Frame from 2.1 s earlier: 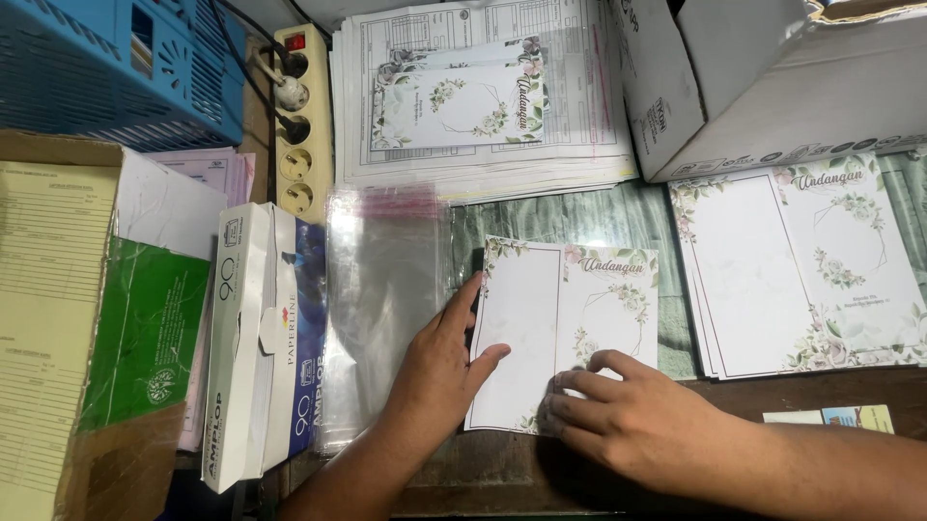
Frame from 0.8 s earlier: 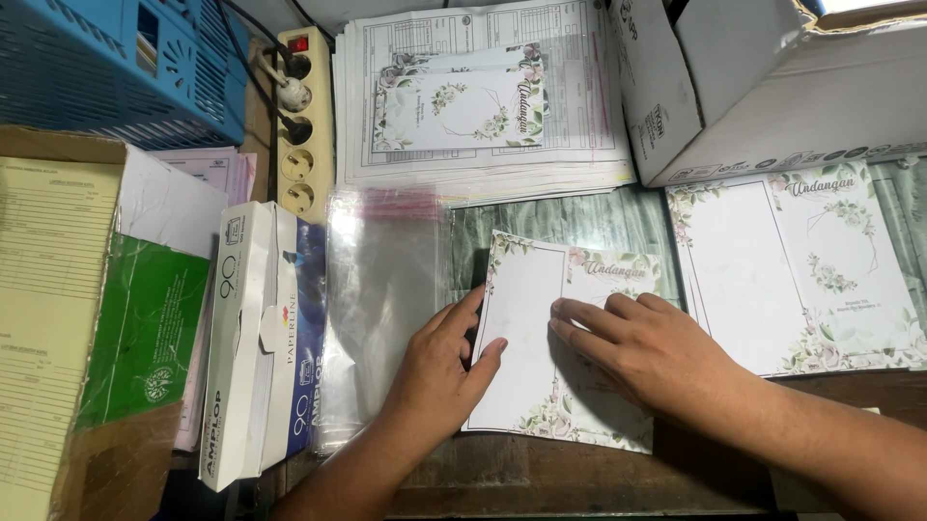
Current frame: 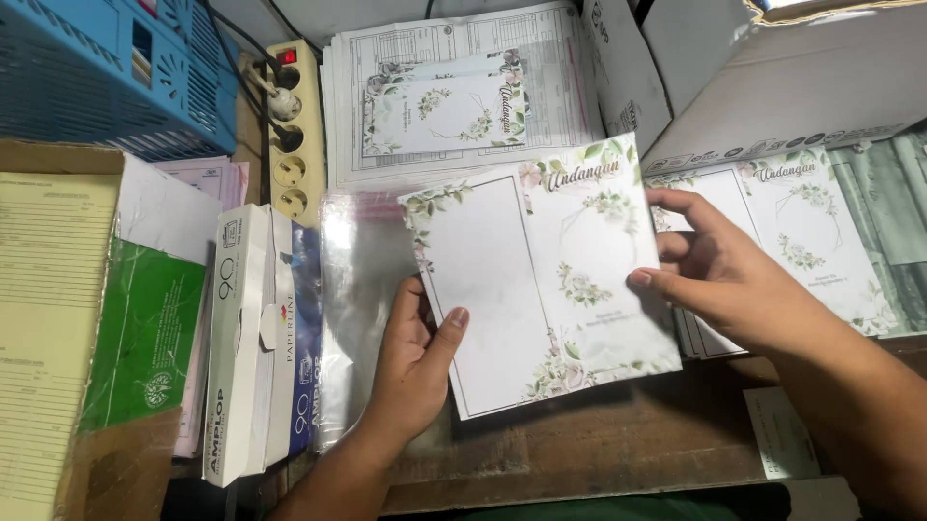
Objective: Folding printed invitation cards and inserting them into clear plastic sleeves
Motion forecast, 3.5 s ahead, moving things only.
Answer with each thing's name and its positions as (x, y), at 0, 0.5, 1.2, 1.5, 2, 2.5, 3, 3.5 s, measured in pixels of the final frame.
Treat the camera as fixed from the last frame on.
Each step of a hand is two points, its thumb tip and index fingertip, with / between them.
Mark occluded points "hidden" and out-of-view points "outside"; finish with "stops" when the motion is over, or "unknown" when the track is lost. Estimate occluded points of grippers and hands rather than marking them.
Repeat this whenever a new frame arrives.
floral invitation card with light green leaves: (536, 278) (778, 252) (720, 238) stops
floral invitation card with light green leaves: (445, 113) (445, 113) (445, 113) (445, 113) (438, 112) (443, 110) (494, 315) (483, 281)
clear plastic sleeve: (462, 111) (462, 111) (462, 111) (462, 111) (447, 111) (455, 110) (504, 320) (505, 284)
left hand: (463, 313)/(454, 283) (491, 338)/(479, 294) (514, 371)/(502, 358) (516, 408)/(473, 408) (505, 402)/(468, 395) (501, 399)/(465, 394) (436, 354)/(310, 297) (402, 307)/(407, 272)
right hand: (646, 280)/(641, 207) (854, 244)/(890, 238) (802, 222)/(846, 240) (606, 301)/(631, 289) (471, 154)/(468, 70) (505, 115)/(481, 68) (596, 316)/(594, 286) (708, 234)/(678, 225)

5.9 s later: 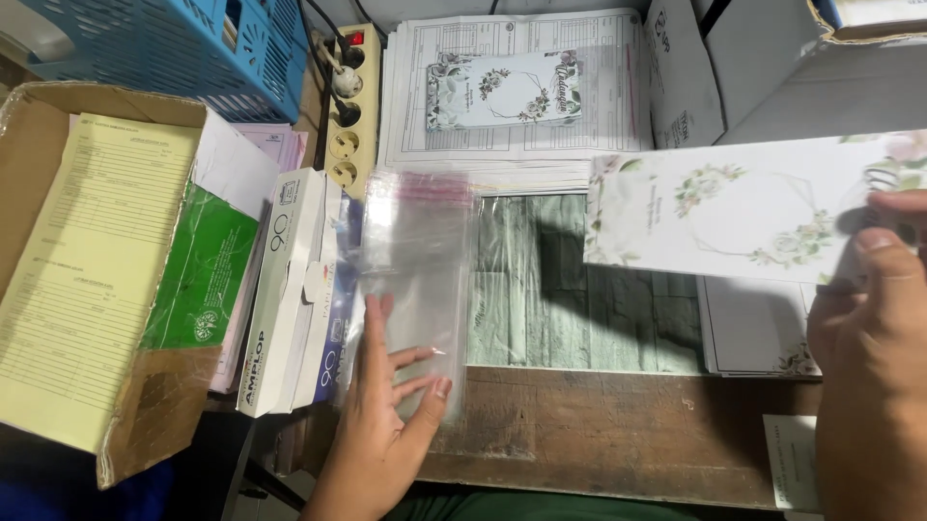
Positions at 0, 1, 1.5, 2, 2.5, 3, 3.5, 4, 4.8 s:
floral invitation card with light green leaves: (753, 210) (623, 307) (589, 332) (586, 320) (596, 325) (622, 324) (598, 313) (579, 338) (580, 336)
left hand: (445, 385)/(369, 293) (473, 345)/(449, 290) (552, 385)/(544, 327) (550, 365)/(530, 297) (617, 434)/(556, 299) (609, 450)/(548, 305) (542, 373)/(586, 346) (573, 431)/(588, 352) (583, 438)/(588, 357)
right hand: (863, 243)/(871, 207) (676, 279)/(668, 232) (635, 294)/(623, 268) (648, 311)/(686, 198) (615, 368)/(626, 231) (614, 339)/(605, 290) (707, 257)/(647, 269) (614, 313)/(585, 268) (605, 332)/(577, 278)

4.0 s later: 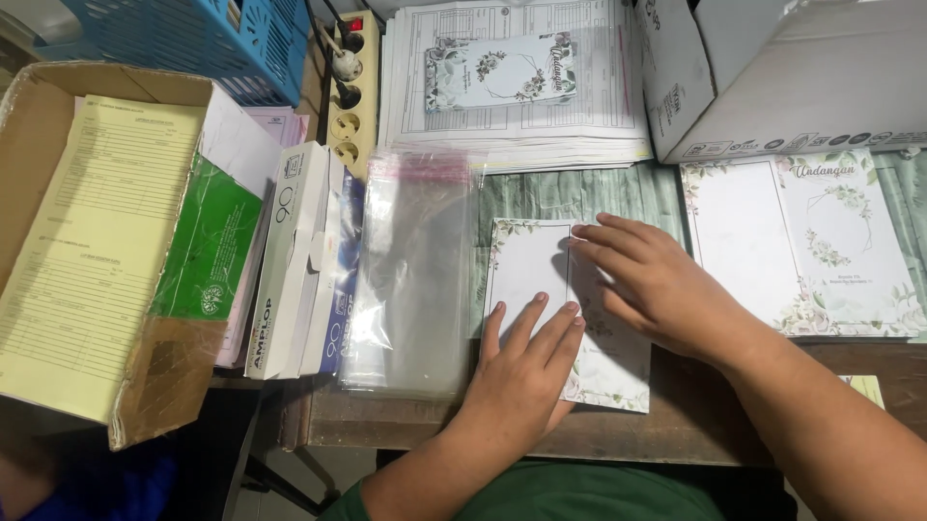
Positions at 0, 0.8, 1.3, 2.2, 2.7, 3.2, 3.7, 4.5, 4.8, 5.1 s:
floral invitation card with light green leaves: (569, 311) (571, 312) (571, 313) (569, 312) (567, 312) (569, 311) (570, 307) (572, 312) (564, 320) (574, 383)
left hand: (566, 405)/(578, 324) (576, 410)/(578, 330) (579, 410)/(570, 335) (591, 417)/(564, 317) (589, 424)/(576, 340) (589, 458)/(566, 425) (578, 401)/(582, 355) (578, 399)/(580, 359) (577, 389)/(561, 348) (530, 368)/(488, 315)
right hand: (602, 285)/(573, 243) (595, 308)/(566, 257) (602, 346)/(571, 314) (599, 348)/(569, 320) (599, 281)/(560, 248) (574, 260)/(564, 242) (569, 256)/(572, 222) (567, 243)/(577, 222) (583, 252)/(573, 233) (609, 327)/(604, 314)

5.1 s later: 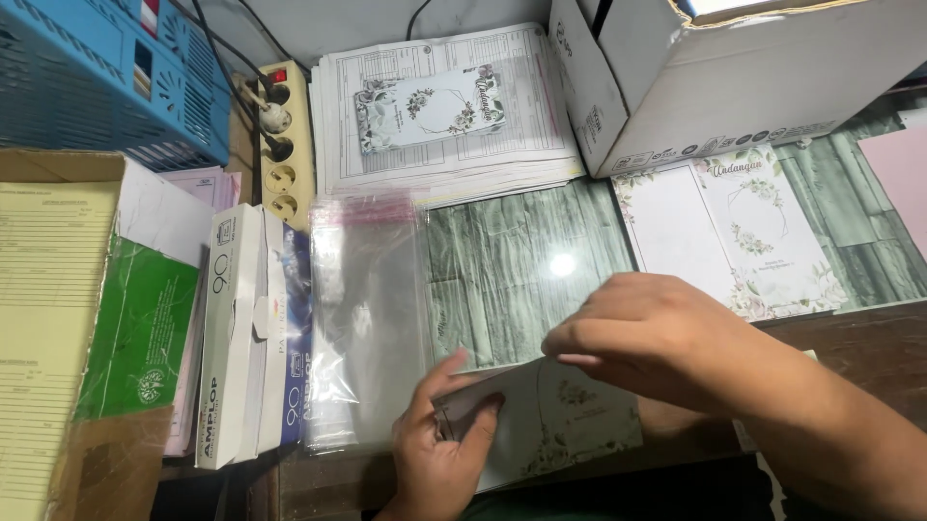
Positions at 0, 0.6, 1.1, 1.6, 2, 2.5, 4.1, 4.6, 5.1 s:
floral invitation card with light green leaves: (539, 417) (549, 357) (560, 369) (517, 354) (576, 292) (712, 237) (670, 184) stops
floral invitation card with dark green leaves: (430, 109) (430, 109) (430, 109) (430, 109) (430, 109) (430, 109) (427, 103) (393, 58) (513, 308)
clear plastic sleeve: (445, 106) (445, 106) (445, 106) (445, 106) (445, 106) (445, 106) (445, 103) (407, 57) (531, 308)
left hand: (497, 404)/(447, 358) (515, 419)/(469, 346) (552, 456)/(530, 345) (525, 414)/(477, 327) (474, 368)/(427, 302) (491, 373)/(485, 324) (500, 351)/(474, 350) (490, 329)/(480, 290) (457, 304)/(431, 256)
right hand: (562, 357)/(556, 345) (639, 397)/(640, 349) (614, 420)/(614, 360) (575, 403)/(579, 342) (655, 336)/(667, 294) (780, 245)/(804, 200) (469, 116)/(464, 68) (479, 44)/(464, 60) (626, 292)/(623, 252)

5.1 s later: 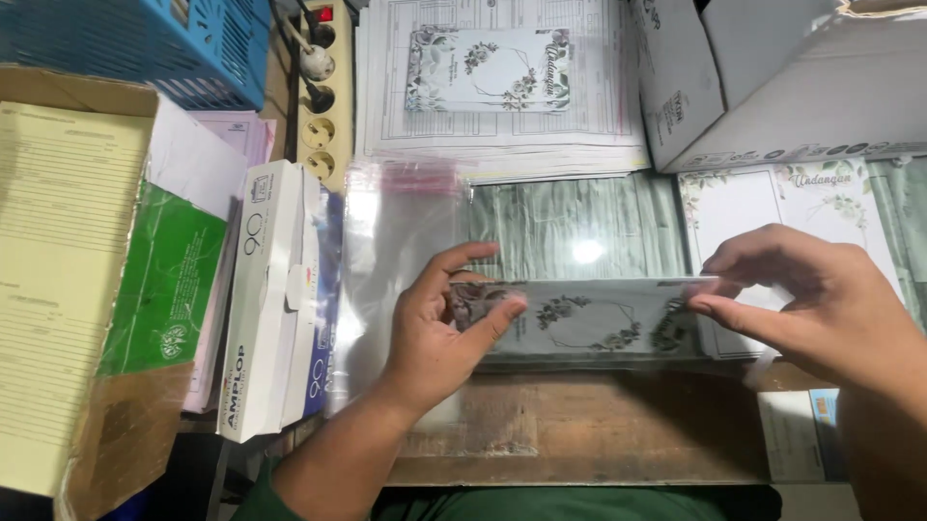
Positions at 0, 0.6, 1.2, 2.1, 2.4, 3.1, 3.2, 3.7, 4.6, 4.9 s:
floral invitation card with dark green leaves: (575, 321) (551, 264) (540, 264) (545, 270) (541, 269) (568, 285) (572, 286) (569, 281) (607, 279) (670, 249)
clear plastic sleeve: (594, 323) (588, 264) (575, 265) (579, 268) (577, 267) (599, 289) (603, 290) (595, 285) (618, 285) (615, 258)
left hand: (516, 310)/(493, 254) (487, 261)/(448, 216) (484, 268)/(444, 224) (480, 262)/(445, 217) (479, 263)/(443, 217) (494, 271)/(462, 218) (496, 271)/(464, 218) (495, 265)/(466, 218) (483, 264)/(469, 225) (431, 260)/(404, 216)
right hand: (704, 320)/(706, 274) (726, 263)/(739, 241) (742, 263)/(691, 255) (782, 266)/(692, 236) (780, 257)/(686, 222) (799, 274)/(672, 281) (804, 278)/(680, 293) (792, 283)/(671, 274) (797, 281)/(694, 277) (829, 225)/(769, 217)

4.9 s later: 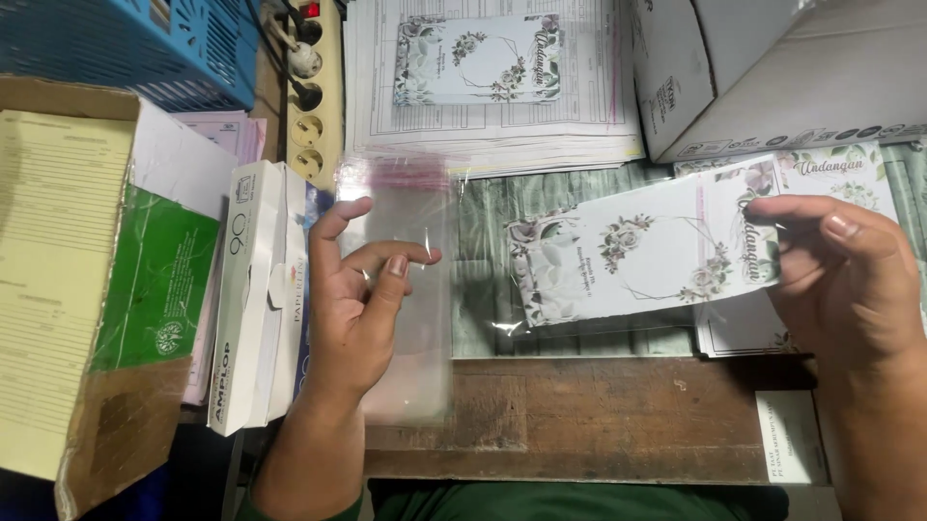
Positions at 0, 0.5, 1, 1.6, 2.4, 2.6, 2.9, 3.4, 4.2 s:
floral invitation card with dark green leaves: (645, 246) (676, 212) (682, 217) (654, 241) (648, 245) (652, 256) (673, 298) (625, 362) (589, 316)
clear plastic sleeve: (579, 258) (376, 315) (380, 313) (383, 311) (375, 315) (382, 301) (386, 295) (383, 309) (383, 309)
left hand: (399, 260)/(373, 216) (333, 373)/(316, 303) (353, 404)/(340, 334) (386, 395)/(375, 355) (397, 441)/(366, 453) (437, 409)/(409, 354) (472, 400)/(422, 333) (653, 482)/(561, 313) (575, 436)/(524, 302)
right hand: (822, 218)/(760, 209) (834, 230)/(801, 193) (836, 237)/(807, 194) (792, 250)/(765, 212) (751, 253)/(745, 210) (732, 259)/(753, 201) (742, 254)/(785, 178) (689, 372)/(650, 265) (647, 315)/(675, 259)

